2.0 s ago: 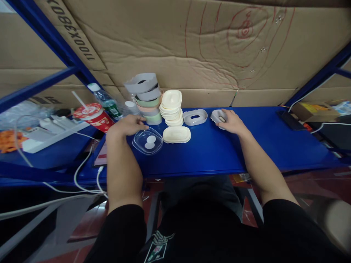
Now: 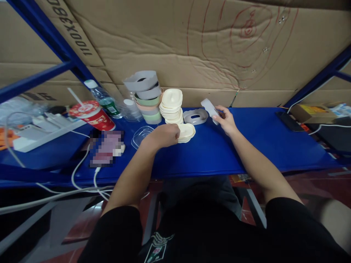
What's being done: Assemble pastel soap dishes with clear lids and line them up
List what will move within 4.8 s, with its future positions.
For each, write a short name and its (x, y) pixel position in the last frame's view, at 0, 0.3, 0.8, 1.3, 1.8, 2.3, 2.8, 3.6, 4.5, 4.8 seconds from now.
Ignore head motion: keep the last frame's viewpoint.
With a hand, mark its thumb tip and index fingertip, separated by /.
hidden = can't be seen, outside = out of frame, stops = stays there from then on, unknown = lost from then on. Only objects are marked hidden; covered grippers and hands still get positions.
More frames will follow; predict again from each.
gray slotted soap dish tray: (211, 111) (209, 112) (196, 114) (199, 113) (199, 113) (199, 113) (199, 113) (199, 113) (198, 113) (207, 111)
cream soap dish base: (185, 131) (181, 131) (181, 130) (175, 130) (175, 130) (175, 130) (175, 129) (212, 126) (207, 134) (210, 136)
left hand: (174, 139)/(176, 140) (171, 141)/(174, 138) (186, 139)/(185, 133) (200, 134)/(197, 131) (215, 149)/(214, 145) (200, 136)/(194, 131) (191, 130)/(188, 131) (197, 126)/(194, 116) (192, 132)/(190, 127) (193, 121)/(188, 118)
right hand: (212, 117)/(213, 108) (208, 122)/(211, 109) (197, 124)/(195, 102) (204, 121)/(206, 101) (207, 118)/(207, 120) (200, 132)/(198, 131) (199, 134)/(198, 131) (215, 126)/(217, 126) (203, 121)/(202, 118) (215, 118)/(214, 115)

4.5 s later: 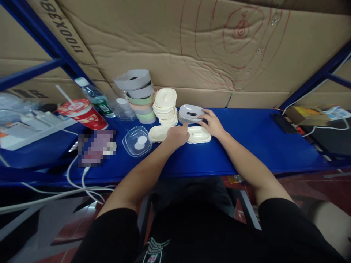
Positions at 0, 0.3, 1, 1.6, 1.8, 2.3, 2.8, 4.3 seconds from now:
gray slotted soap dish tray: (191, 113) (199, 111) (198, 132) (195, 131) (195, 131) (195, 130) (193, 131) (197, 131)
clear plastic lid: (138, 140) (138, 140) (138, 140) (138, 140) (138, 140) (144, 139) (174, 142) (197, 127)
left hand: (186, 132)/(185, 127) (187, 121)/(182, 118) (189, 131)/(184, 128) (172, 127)/(164, 123) (169, 129)/(161, 127) (171, 123)/(162, 125) (180, 139)/(180, 131) (189, 123)/(185, 123)
right hand: (197, 122)/(196, 118) (209, 119)/(208, 116) (207, 140)/(209, 137) (206, 140)/(208, 136) (205, 139)/(206, 136) (204, 139)/(204, 135) (191, 145)/(187, 131) (205, 115)/(210, 131)

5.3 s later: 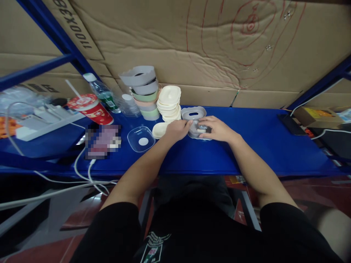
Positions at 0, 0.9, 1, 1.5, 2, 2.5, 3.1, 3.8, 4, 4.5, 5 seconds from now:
gray slotted soap dish tray: (200, 129) (238, 115) stops
gray slotted soap dish tray: (194, 113) (194, 113) (194, 113) (194, 113) (194, 113) (194, 113) (201, 111) (201, 129) (200, 135) stops
cream soap dish base: (161, 130) (168, 130) (174, 131) (197, 131) (199, 136) (202, 136) (200, 140) (200, 140) (200, 140) hidden hidden
clear plastic lid: (200, 127) (237, 113) stops
left hand: (192, 121)/(188, 130) (190, 134)/(189, 128) (191, 136)/(194, 132) (201, 131)/(205, 125) (190, 144)/(196, 142) (198, 145)/(196, 137) (195, 121)/(187, 101) (192, 127)/(189, 125) (192, 132)/(187, 133) (186, 124)/(174, 122) (179, 128)/(165, 121)
right hand: (199, 136)/(195, 126) (203, 126)/(201, 118) (203, 126)/(201, 117) (205, 121)/(201, 115) (204, 136)/(213, 136) (203, 122)/(203, 112) (212, 115)/(210, 113) (205, 121)/(207, 126) (204, 127)/(206, 131) (204, 128)/(204, 128) (204, 128)/(203, 128)

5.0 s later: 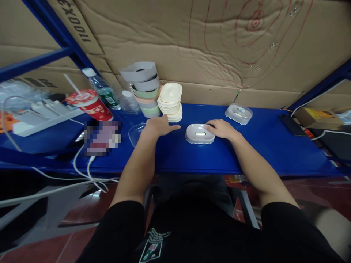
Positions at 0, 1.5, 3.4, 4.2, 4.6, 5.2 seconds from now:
gray slotted soap dish tray: (200, 134) (201, 134) (204, 123) (218, 114) (226, 111) (226, 111)
clear plastic lid: (137, 134) (200, 115) (204, 121) (219, 111) (226, 110) (226, 110)
left hand: (180, 126)/(166, 119) (193, 118)/(191, 110) (143, 112)/(136, 122) (165, 110)/(159, 115) (179, 112)/(168, 96) (177, 112)/(171, 104)
right hand: (205, 127)/(204, 127) (203, 119)/(206, 114) (206, 126)/(204, 117) (209, 119)/(211, 110) (201, 129)/(200, 115) (202, 126)/(204, 112)

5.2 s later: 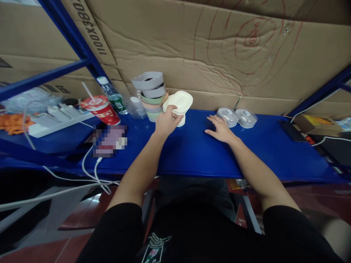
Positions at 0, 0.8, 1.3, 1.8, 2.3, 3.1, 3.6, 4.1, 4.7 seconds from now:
cream soap dish base: (179, 102) (201, 135) (200, 134) (201, 136) (201, 136) (201, 136) hidden hidden hidden
gray slotted soap dish tray: (148, 80) (148, 80) (149, 80) (132, 53) (200, 122) (202, 131) (198, 133) stops
left hand: (181, 117)/(176, 109) (193, 134)/(190, 127) (150, 90)/(140, 81) (152, 91)/(150, 89) (188, 109)/(190, 118) (193, 126)/(191, 132) (172, 106)/(171, 113) (139, 100)/(131, 98) (145, 104)/(134, 101)
right hand: (205, 130)/(206, 117) (208, 134)/(206, 129) (207, 134)/(205, 130) (207, 125)/(209, 119) (209, 122)/(215, 129) (214, 129)/(216, 135) (208, 130)/(214, 137) (205, 130)/(213, 137) (205, 130)/(213, 137)

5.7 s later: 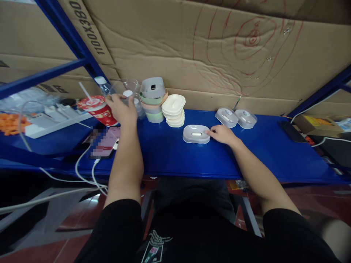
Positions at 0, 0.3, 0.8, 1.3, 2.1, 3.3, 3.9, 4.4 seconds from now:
gray slotted soap dish tray: (196, 134) (197, 134) (197, 134) (197, 134) (198, 133) (216, 121) (225, 118) (226, 119)
clear plastic lid: (124, 94) (135, 73) (199, 122) (197, 130) (198, 130) (216, 119) (225, 116) (226, 117)
left hand: (132, 99)/(125, 98) (125, 90)/(132, 94) (189, 113)/(189, 122) (190, 121)/(186, 130) (194, 124)/(189, 129) (194, 127)/(193, 121) (186, 118)/(183, 111) (178, 114)/(172, 107)
right hand: (204, 131)/(211, 137) (207, 124)/(210, 124) (208, 121)/(211, 127) (202, 128)/(212, 138) (204, 126)/(213, 133) (206, 131)/(208, 119) (210, 125)/(216, 115) (201, 133)/(201, 123)

